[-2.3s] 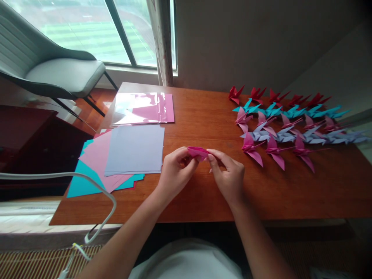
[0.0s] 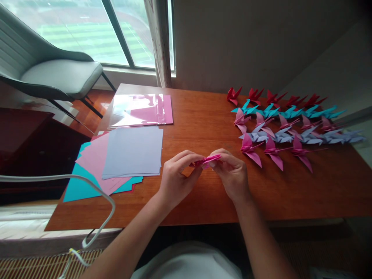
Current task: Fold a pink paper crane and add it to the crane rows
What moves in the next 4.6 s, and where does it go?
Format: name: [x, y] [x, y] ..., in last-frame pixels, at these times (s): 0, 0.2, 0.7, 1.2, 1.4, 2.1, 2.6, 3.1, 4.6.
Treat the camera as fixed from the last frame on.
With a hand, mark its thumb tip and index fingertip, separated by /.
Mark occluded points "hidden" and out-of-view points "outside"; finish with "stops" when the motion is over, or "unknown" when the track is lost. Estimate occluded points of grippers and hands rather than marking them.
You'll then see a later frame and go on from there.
pink paper crane: [208, 160] [205, 161] [202, 166] [209, 164] [209, 168] [210, 172] [204, 159] [203, 160] [207, 157]
left hand: [204, 164]/[208, 163] [205, 165]/[207, 160] [202, 162]/[203, 162] [213, 172]/[210, 175] [214, 175]/[210, 177] [215, 171]/[212, 184] [207, 160]/[207, 170] [203, 159]/[199, 170] [205, 167]/[203, 168]
right hand: [209, 162]/[209, 163] [206, 164]/[206, 164] [201, 165]/[202, 164] [211, 158]/[211, 159] [212, 158]/[212, 160] [213, 157]/[214, 162] [208, 159]/[205, 162] [207, 158]/[205, 160] [208, 157]/[207, 155]

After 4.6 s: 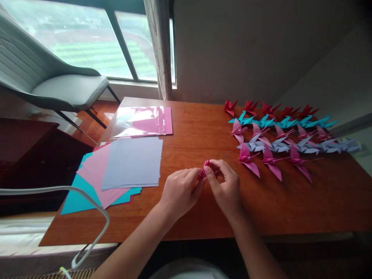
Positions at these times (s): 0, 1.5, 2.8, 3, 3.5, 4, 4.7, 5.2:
pink paper crane: [206, 167] [194, 166] [200, 172] [202, 175] [217, 190] [214, 202] [210, 190] [211, 186]
left hand: [204, 178]/[202, 179] [199, 169]/[197, 163] [195, 173]/[196, 175] [198, 176]/[196, 185] [204, 193]/[200, 199] [210, 215]/[213, 217] [207, 191]/[201, 199] [206, 189]/[202, 195]
right hand: [206, 168]/[206, 165] [202, 176]/[196, 174] [204, 172]/[198, 169] [205, 172]/[201, 177] [236, 178]/[231, 190] [223, 196]/[223, 205] [219, 188]/[226, 196] [219, 181]/[224, 193]

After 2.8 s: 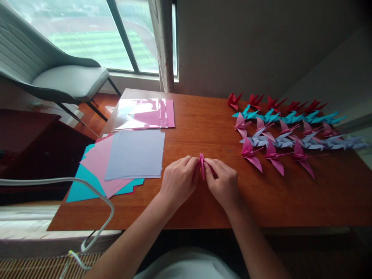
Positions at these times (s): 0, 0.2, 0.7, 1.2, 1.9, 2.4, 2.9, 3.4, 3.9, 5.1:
pink paper crane: [202, 165] [204, 167] [219, 182] [216, 194] [212, 182] [213, 178] [210, 175] [210, 177] [212, 177] [213, 183]
left hand: [197, 166]/[198, 168] [200, 169]/[198, 177] [207, 184]/[203, 191] [212, 206]/[215, 208] [209, 183]/[203, 191] [209, 180]/[204, 187] [208, 177]/[203, 183] [208, 174]/[201, 184] [208, 181]/[200, 188] [202, 190]/[203, 200]
right hand: [206, 165]/[200, 162] [208, 165]/[203, 170] [239, 170]/[233, 183] [226, 188]/[225, 197] [221, 180]/[227, 189] [221, 174]/[225, 185] [214, 173]/[217, 181] [217, 173]/[220, 184] [220, 178]/[223, 185] [236, 177]/[229, 190]

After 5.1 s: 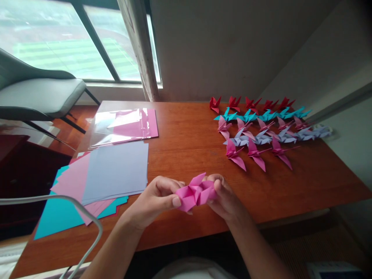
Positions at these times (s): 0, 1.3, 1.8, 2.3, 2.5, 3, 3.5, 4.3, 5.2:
pink paper crane: [196, 192] [196, 193] [197, 184] [196, 184] [194, 187] [194, 182] [192, 180] [195, 192] [194, 200]
left hand: [183, 203]/[187, 213] [178, 208]/[184, 215] [187, 185]/[185, 193] [194, 188]/[188, 195] [194, 190]/[184, 200] [190, 182]/[189, 192] [188, 181]/[188, 190] [187, 191]/[185, 201] [183, 212]/[186, 217]
right hand: [218, 183]/[214, 196] [227, 179]/[219, 196] [218, 178]/[220, 191] [200, 183]/[199, 188] [197, 186]/[198, 193] [202, 176]/[199, 183] [205, 175]/[202, 182] [207, 183]/[209, 194] [214, 193]/[210, 199]

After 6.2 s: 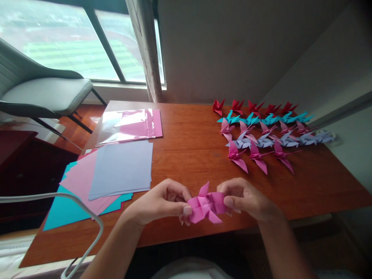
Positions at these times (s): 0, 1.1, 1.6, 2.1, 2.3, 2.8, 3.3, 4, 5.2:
pink paper crane: [206, 205] [202, 185] [205, 182] [203, 186] [202, 186] [199, 189] [204, 181] [201, 190] [195, 172]
left hand: [194, 213]/[192, 217] [193, 180]/[192, 176] [193, 180]/[187, 191] [196, 186]/[185, 201] [194, 184]/[180, 199] [195, 187]/[190, 200] [192, 182]/[196, 185] [196, 187]/[191, 200] [181, 169]/[181, 165]
right hand: [222, 202]/[224, 210] [216, 180]/[221, 194] [217, 179]/[224, 191] [215, 183]/[222, 196] [214, 182]/[222, 196] [210, 188]/[215, 198] [214, 182]/[214, 189] [210, 185]/[212, 196] [208, 176]/[207, 187]

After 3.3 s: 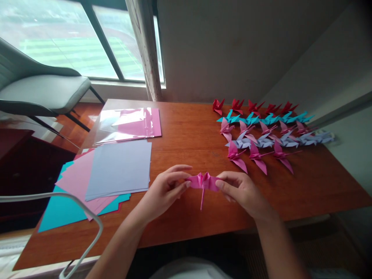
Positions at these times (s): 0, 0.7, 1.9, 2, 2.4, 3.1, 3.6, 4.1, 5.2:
pink paper crane: [203, 182] [200, 191] [194, 172] [194, 165] [188, 169] [193, 187] [192, 188] [193, 185] [187, 176]
left hand: [192, 183]/[195, 185] [196, 188]/[190, 201] [181, 169]/[180, 166] [174, 168]/[172, 155] [182, 175]/[185, 173] [189, 175]/[186, 181] [190, 175]/[188, 181] [190, 175]/[188, 181] [187, 176]/[190, 176]
right hand: [214, 183]/[214, 190] [209, 186]/[212, 197] [208, 177]/[207, 188] [207, 176]/[206, 185] [200, 182]/[199, 193] [204, 171]/[202, 172] [205, 177]/[202, 175] [201, 168]/[198, 169] [192, 172]/[189, 174]

